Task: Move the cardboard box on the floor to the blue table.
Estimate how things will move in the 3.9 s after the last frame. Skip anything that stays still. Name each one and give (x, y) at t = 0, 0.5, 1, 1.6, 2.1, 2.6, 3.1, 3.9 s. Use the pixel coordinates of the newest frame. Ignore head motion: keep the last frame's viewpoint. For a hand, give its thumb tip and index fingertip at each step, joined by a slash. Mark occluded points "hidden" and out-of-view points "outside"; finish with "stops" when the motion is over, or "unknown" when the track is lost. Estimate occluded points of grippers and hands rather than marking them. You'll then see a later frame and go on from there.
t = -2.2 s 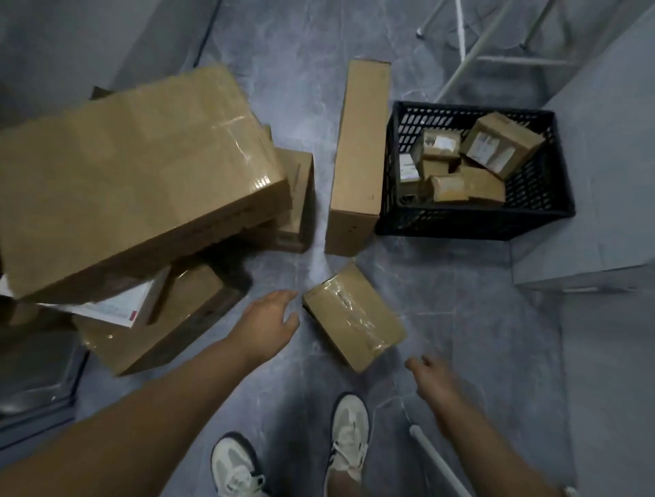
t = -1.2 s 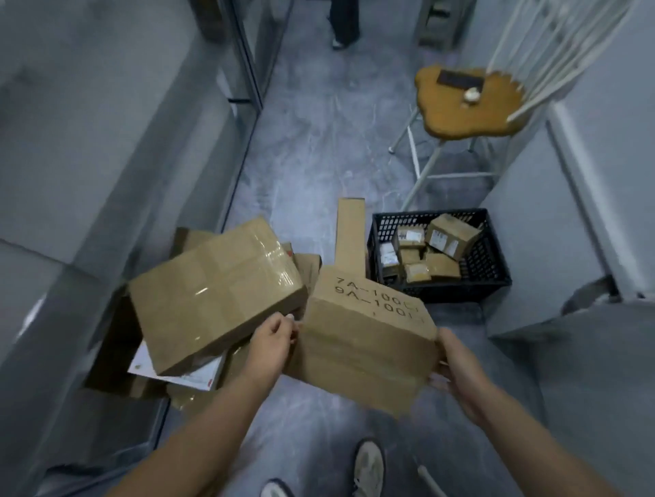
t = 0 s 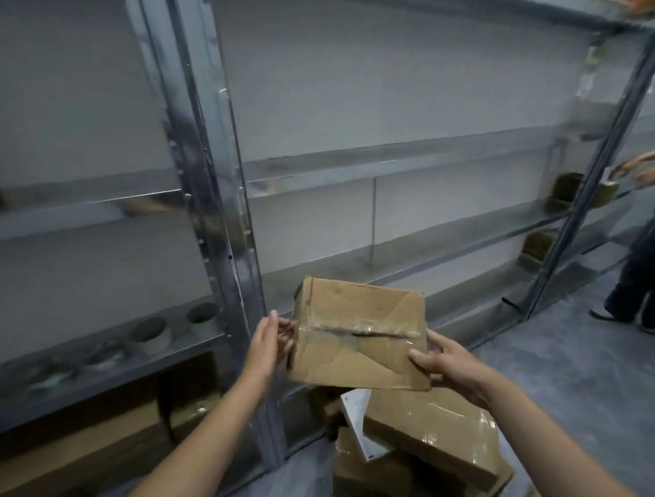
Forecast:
small cardboard box marked 7A-100: (360, 334) (308, 346) (201, 415) outside outside outside outside outside
left hand: (277, 314)/(294, 327) (237, 338)/(248, 341) (105, 459)/(120, 459) unknown
right hand: (408, 354)/(409, 326) (370, 319)/(355, 336) (254, 361)/(247, 381) outside outside outside outside outside

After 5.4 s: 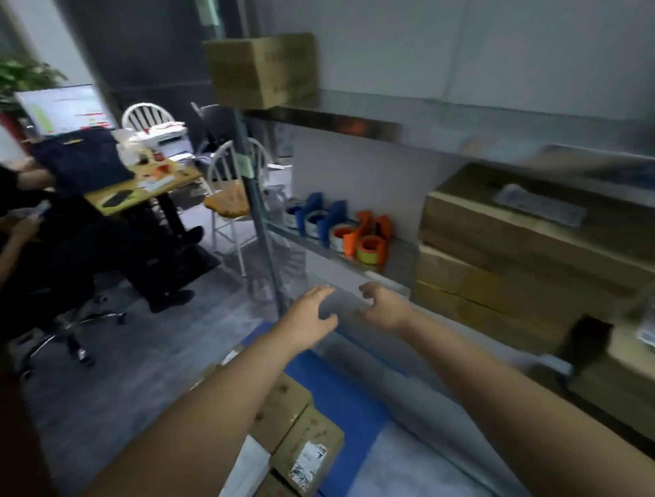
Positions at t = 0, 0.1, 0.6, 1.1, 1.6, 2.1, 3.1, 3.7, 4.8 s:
left hand: (336, 314)/(334, 285) (383, 320)/(382, 288) outside unknown
right hand: (355, 310)/(363, 287) (404, 324)/(412, 299) outside unknown

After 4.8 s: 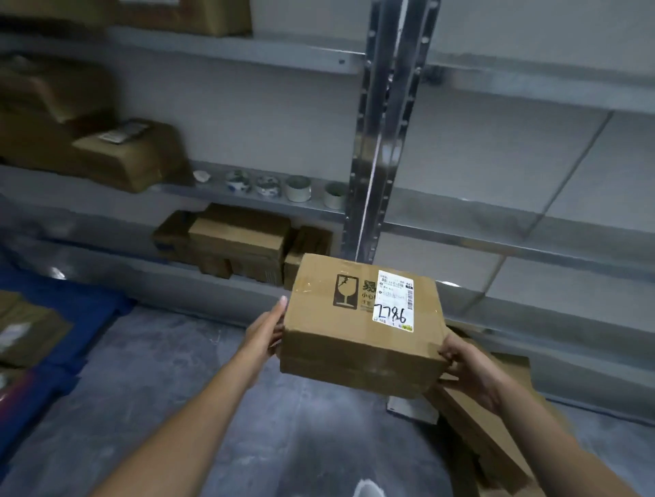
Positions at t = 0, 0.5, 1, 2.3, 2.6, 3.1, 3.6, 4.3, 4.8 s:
cardboard box with black glass symbol and 7786 label: (362, 323) (83, 302) (21, 312) outside outside outside outside outside outside
left hand: (287, 303)/(292, 315) outside outside outside outside outside outside outside outside
right hand: (437, 352)/(427, 353) (154, 262)/(165, 267) (77, 262)/(90, 265) outside outside outside outside outside (23, 254)/(19, 253)

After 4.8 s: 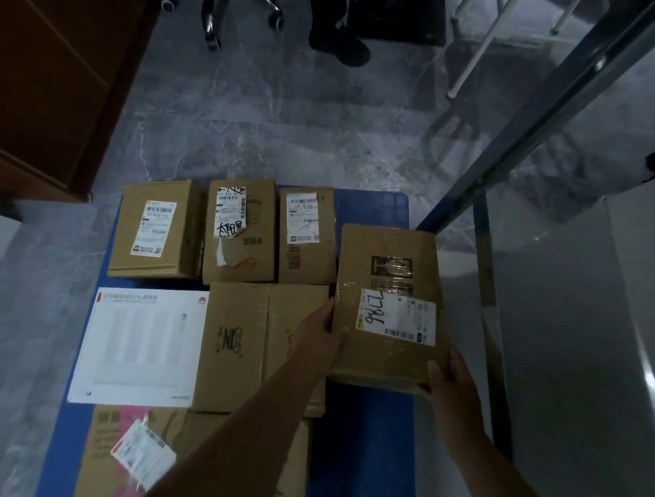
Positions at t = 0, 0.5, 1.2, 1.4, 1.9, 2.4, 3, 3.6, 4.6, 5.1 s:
cardboard box with black glass symbol and 7786 label: (387, 304) (383, 294) (368, 291) (368, 293) (367, 319) (367, 319) (367, 319) hidden hidden hidden
left hand: (347, 329)/(348, 299) (336, 330)/(325, 298) (315, 339)/(308, 304) (320, 333)/(319, 304) (47, 382)/(141, 307) unknown
right hand: (431, 363)/(431, 337) (414, 370)/(418, 339) (396, 343)/(400, 325) (382, 345)/(382, 319) (382, 493)/(406, 345) unknown

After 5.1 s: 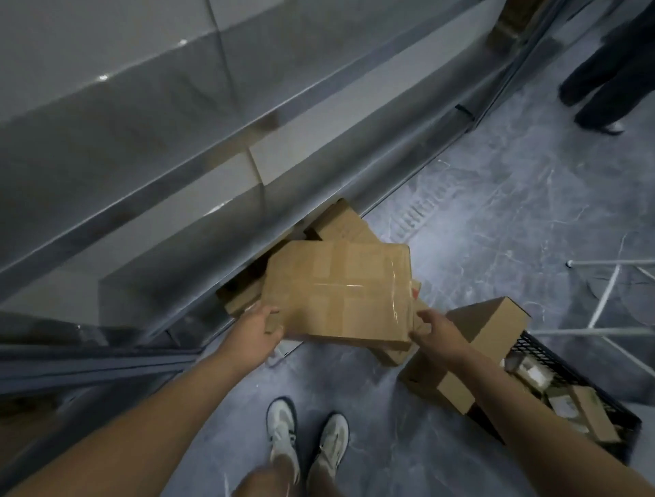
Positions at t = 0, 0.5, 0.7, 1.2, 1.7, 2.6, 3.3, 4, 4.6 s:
large flat cardboard box with yellow fragile sticker: (338, 292) (338, 293) (341, 294) (374, 311) (445, 261) outside (406, 255) outside outside
left hand: (282, 326)/(279, 307) (276, 283)/(265, 284) (268, 281)/(262, 288) (275, 289)/(280, 294) (287, 297)/(298, 286) unknown
right hand: (410, 330)/(413, 316) (388, 286)/(407, 284) (392, 277)/(405, 283) (443, 305)/(457, 309) (617, 313)/(607, 274) outside outside outside unknown

